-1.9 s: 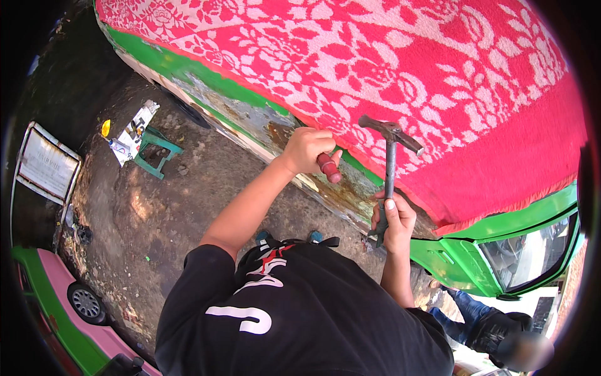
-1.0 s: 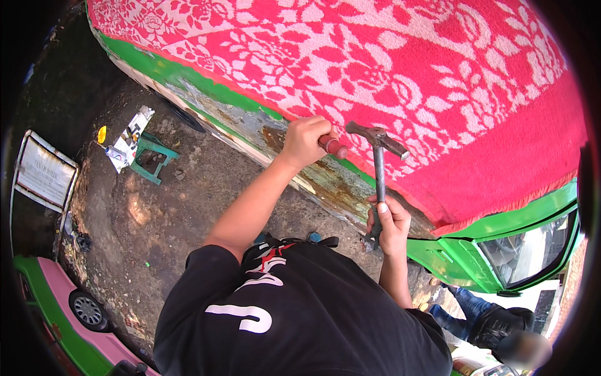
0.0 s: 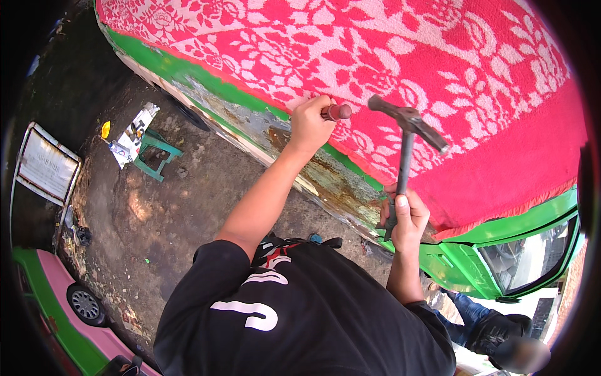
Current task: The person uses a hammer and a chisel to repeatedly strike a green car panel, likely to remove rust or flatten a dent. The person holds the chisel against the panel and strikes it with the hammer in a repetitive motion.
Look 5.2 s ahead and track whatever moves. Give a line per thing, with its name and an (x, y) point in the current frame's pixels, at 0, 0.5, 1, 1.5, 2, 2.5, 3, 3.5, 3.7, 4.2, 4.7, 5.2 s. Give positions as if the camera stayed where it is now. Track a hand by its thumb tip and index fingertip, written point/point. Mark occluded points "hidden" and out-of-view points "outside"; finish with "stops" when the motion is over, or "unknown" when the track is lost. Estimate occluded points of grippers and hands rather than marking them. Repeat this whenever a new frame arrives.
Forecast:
metal hammer: (407, 149) (379, 146) (390, 148) (387, 154) (378, 153) (370, 154) (368, 156) (383, 182) (341, 161) (391, 160) (351, 138) (383, 135)
red-handled chisel: (330, 113) (324, 113) (326, 116) (312, 171) (292, 166) (287, 169) (284, 165) (304, 129) (305, 122) (306, 120) (304, 113) (306, 121)
left hand: (337, 105)/(325, 112) (331, 105)/(322, 112) (332, 107)/(321, 115) (328, 153)/(310, 161) (313, 151)/(295, 157) (306, 158)/(289, 160) (304, 149)/(288, 155) (316, 118)/(302, 123) (317, 115)/(303, 119) (314, 111)/(310, 114) (318, 108)/(304, 115) (315, 109)/(303, 120)
right hand: (397, 194)/(386, 189) (381, 192)/(373, 192) (383, 195)/(374, 194) (379, 200)/(370, 197) (372, 198)/(363, 196) (366, 198)/(359, 195) (366, 200)/(358, 197) (368, 218)/(361, 200) (356, 207)/(357, 197) (371, 205)/(363, 192) (366, 187)/(359, 182) (380, 185)/(367, 181)

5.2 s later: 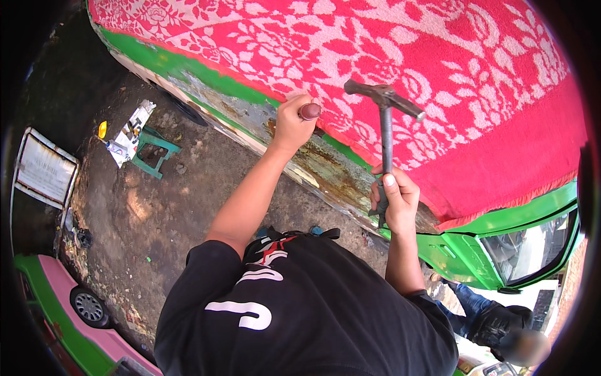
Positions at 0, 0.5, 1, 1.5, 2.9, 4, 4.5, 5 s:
metal hammer: (386, 124) (387, 135) (365, 135) (358, 149) (373, 128) (301, 129) (353, 123) (355, 125)
red-handled chisel: (307, 112) (247, 136) (246, 117) (241, 116) (242, 122) (272, 109) (254, 116) (253, 118)
left hand: (316, 99)/(304, 111) (269, 124)/(262, 130) (267, 104)/(263, 118) (265, 114)/(257, 122) (266, 119)/(259, 126) (299, 114)/(292, 118) (277, 111)/(267, 121) (275, 113)/(266, 122)
right hand: (384, 175)/(371, 171) (384, 183)/(370, 180) (360, 184)/(349, 181) (351, 200)/(339, 195) (376, 174)/(362, 172) (334, 168)/(333, 163) (360, 175)/(349, 171) (363, 176)/(352, 173)

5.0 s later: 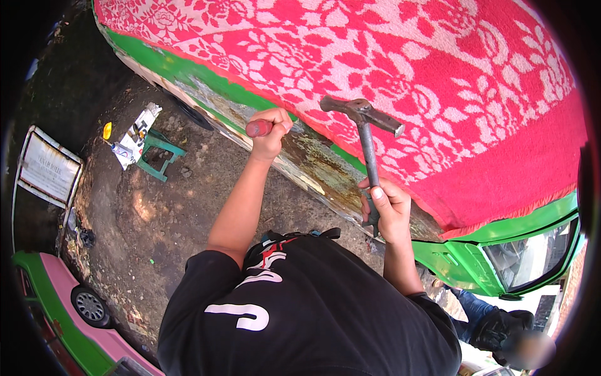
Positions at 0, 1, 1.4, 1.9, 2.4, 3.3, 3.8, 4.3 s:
metal hammer: (365, 137) (365, 140) (353, 143) (373, 139) (371, 139) (369, 135) (367, 136) (324, 145)
red-handled chisel: (263, 127) (286, 115) (268, 119) (260, 131) (260, 133) (259, 133) (258, 132) (269, 119)
left hand: (285, 123)/(277, 132) (306, 112)/(293, 123) (289, 115)/(279, 126) (282, 123)/(273, 133) (283, 127)/(273, 134) (283, 128)/(270, 135) (282, 127)/(270, 134) (288, 114)/(278, 123)
right hand: (372, 189)/(360, 184) (373, 193)/(361, 183) (369, 193)/(360, 187) (379, 189)/(368, 186) (376, 189)/(365, 186) (376, 185)/(364, 182) (374, 186)/(362, 182) (351, 190)/(348, 179)

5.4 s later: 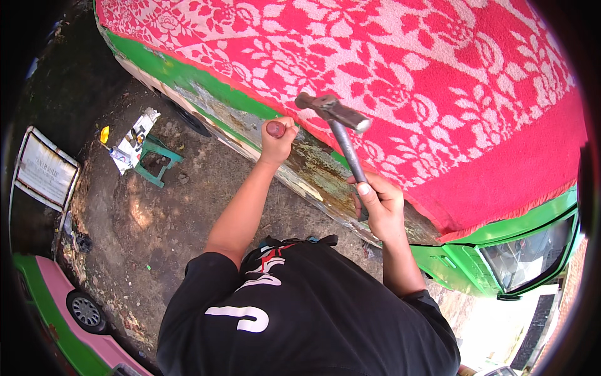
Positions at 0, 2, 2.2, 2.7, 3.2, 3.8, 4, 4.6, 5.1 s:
metal hammer: (340, 134) (314, 160) (332, 137) (349, 161) (328, 145) (364, 164) (370, 164) (356, 165) (346, 170)
red-handled chisel: (276, 129) (270, 131) (278, 130) (288, 124) (289, 121) (254, 142) (255, 142) (254, 142) (265, 155)
left hand: (295, 126)/(285, 135) (298, 124)/(289, 134) (301, 124)/(293, 134) (304, 122)/(302, 126) (306, 116)/(292, 128) (278, 130)/(269, 143) (278, 130)/(270, 141) (278, 127)/(270, 142) (287, 138)/(277, 149)
right hand: (356, 183)/(348, 179) (344, 196)/(340, 184) (352, 187)/(347, 182) (361, 208)/(353, 193) (351, 192)/(350, 183) (376, 205)/(366, 198) (379, 203)/(369, 196) (374, 198)/(364, 193) (353, 206)/(347, 200)

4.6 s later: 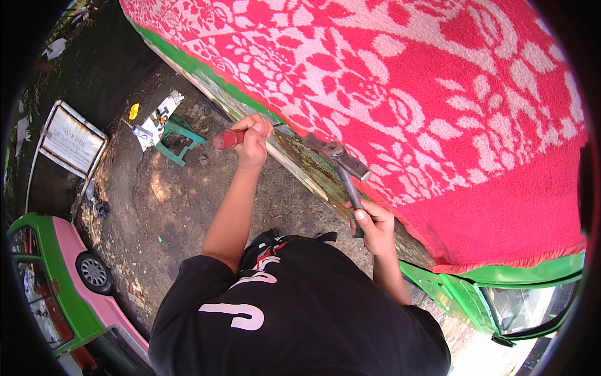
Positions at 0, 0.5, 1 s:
metal hammer: (341, 171) (328, 175) (300, 212)
red-handled chisel: (235, 137) (247, 151) (263, 172)
left hand: (259, 124)/(252, 138) (268, 135)/(260, 145) (285, 165)/(270, 163)
right hand: (355, 211)/(347, 203) (329, 216)/(326, 208) (274, 244)/(278, 237)

